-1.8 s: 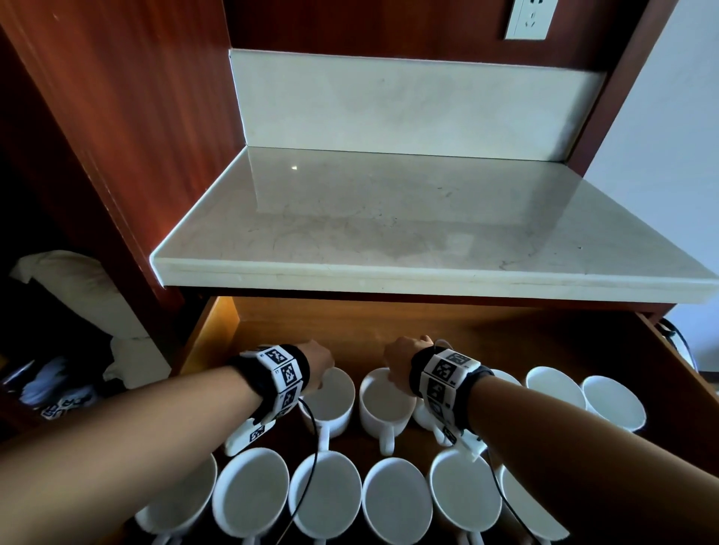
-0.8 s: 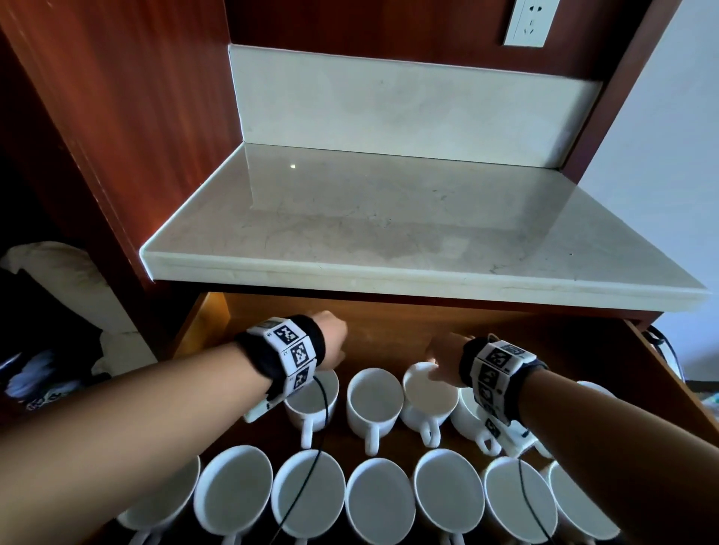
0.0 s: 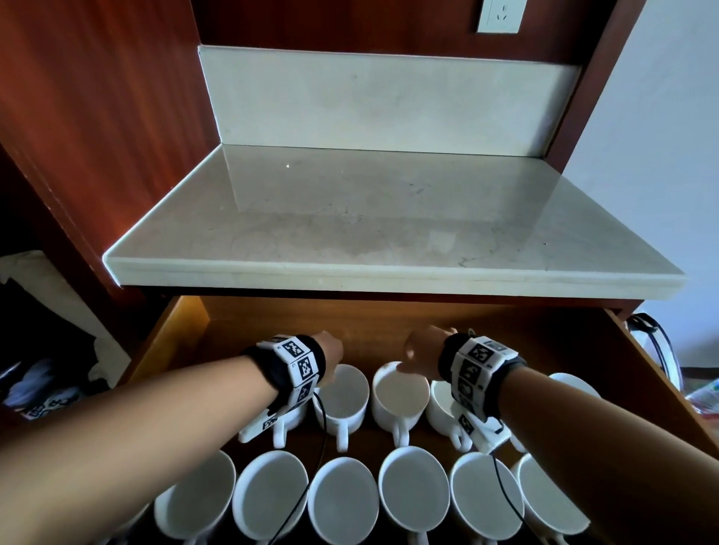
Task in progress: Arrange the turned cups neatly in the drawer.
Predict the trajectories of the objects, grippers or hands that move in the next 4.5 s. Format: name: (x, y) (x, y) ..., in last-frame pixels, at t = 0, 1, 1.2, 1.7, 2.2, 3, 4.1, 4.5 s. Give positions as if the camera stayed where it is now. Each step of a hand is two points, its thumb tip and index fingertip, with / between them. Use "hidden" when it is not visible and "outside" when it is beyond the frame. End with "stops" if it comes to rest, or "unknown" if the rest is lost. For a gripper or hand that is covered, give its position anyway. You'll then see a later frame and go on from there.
white mug: (447, 410) (454, 402) (455, 401) (456, 403) (459, 403) (460, 393) stops
left hand: (336, 379)/(318, 369) (395, 362)/(393, 361) (408, 361)/(398, 356) (453, 369)/(449, 370) (455, 362)/(449, 368) (536, 431)/(511, 428) (467, 441)/(437, 431) (414, 452)/(399, 438)
right hand: (398, 362)/(412, 358) (466, 375)/(470, 372) (492, 357)/(491, 359) (520, 372)/(520, 370) (532, 360)/(538, 362) (605, 393)/(632, 404) (630, 470)/(673, 470) (486, 465)/(490, 449)

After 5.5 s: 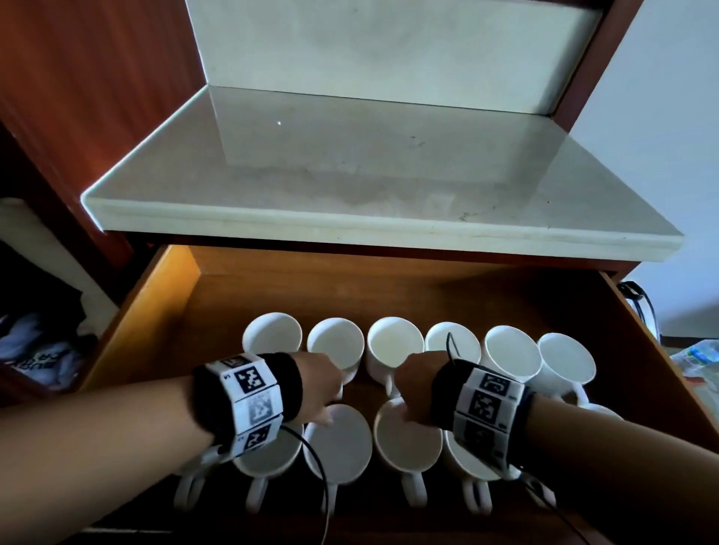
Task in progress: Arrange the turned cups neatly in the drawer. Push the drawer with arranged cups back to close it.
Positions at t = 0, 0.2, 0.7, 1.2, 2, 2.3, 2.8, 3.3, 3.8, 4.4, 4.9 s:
white mug: (272, 338) (272, 338) (272, 338) (272, 338) (272, 338) (272, 338) (272, 338) (260, 347) (260, 344) (274, 359) (274, 359)
white mug: (200, 463) (200, 463) (200, 463) (200, 463) (215, 437) (220, 438) (236, 430) stops
white mug: (270, 452) (270, 452) (270, 452) (274, 439) (294, 440) (298, 441) (309, 433) stops
left hand: (335, 416)/(305, 408) (344, 404)/(327, 402) (310, 390)/(279, 379) (277, 400)/(270, 397) (212, 403)/(199, 394) (212, 407)/(197, 399) (189, 388)/(161, 387) (243, 342)/(258, 334) (257, 366)/(254, 342) (298, 274)/(274, 179) (372, 361)/(333, 257)
right hand: (403, 401)/(408, 384) (413, 403)/(411, 395) (377, 386)/(389, 371) (354, 409)/(347, 395) (287, 407)/(286, 391) (287, 409)/(279, 389) (269, 360)/(278, 358) (279, 363)/(288, 356) (281, 359)/(285, 344) (288, 277)/(306, 195) (375, 355)/(392, 251)

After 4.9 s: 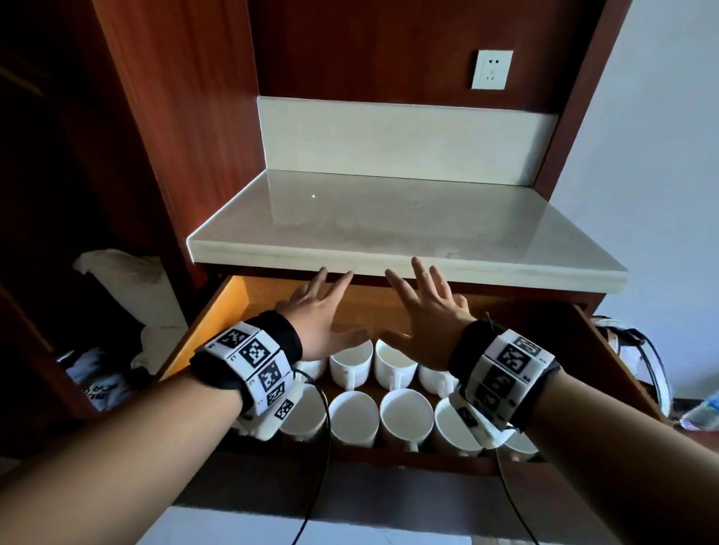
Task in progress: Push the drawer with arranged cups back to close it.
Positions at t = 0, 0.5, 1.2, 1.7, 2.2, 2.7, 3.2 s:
wooden drawer: (404, 376) (404, 376) (407, 360) (407, 341) (399, 325) (385, 309) (382, 303)
left hand: (374, 333)/(351, 270) (392, 466)/(378, 373) (393, 400)/(373, 323) (386, 342)/(373, 271) (354, 319)/(338, 249) (351, 302)/(342, 255) (353, 301)/(344, 255)
right hand: (375, 329)/(388, 266) (407, 480)/(396, 372) (405, 410)/(432, 317) (405, 350)/(426, 272) (420, 321)/(458, 250) (424, 313)/(450, 264) (423, 312)/(450, 263)

